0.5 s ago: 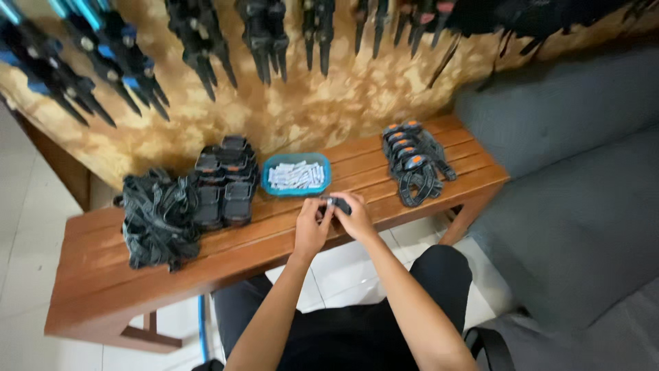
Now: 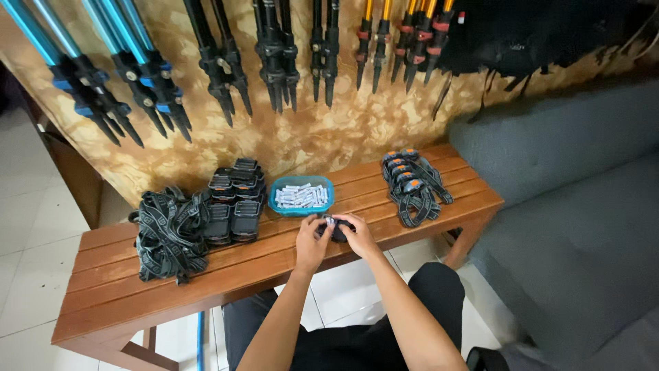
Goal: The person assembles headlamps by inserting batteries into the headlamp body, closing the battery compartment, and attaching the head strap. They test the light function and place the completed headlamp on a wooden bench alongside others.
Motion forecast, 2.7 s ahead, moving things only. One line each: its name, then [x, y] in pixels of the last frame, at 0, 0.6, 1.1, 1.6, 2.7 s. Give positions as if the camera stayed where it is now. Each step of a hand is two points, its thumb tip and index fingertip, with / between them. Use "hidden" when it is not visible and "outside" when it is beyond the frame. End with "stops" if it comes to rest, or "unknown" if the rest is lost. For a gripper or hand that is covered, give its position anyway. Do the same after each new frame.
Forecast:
left hand: [330, 227]/[327, 223] [336, 232]/[331, 226] [344, 246]/[332, 223] [341, 243]/[328, 222] [333, 242]/[331, 220]
right hand: [338, 224]/[332, 214] [333, 227]/[333, 221] [345, 219]/[347, 212] [338, 234]/[341, 232] [331, 237]/[340, 213]

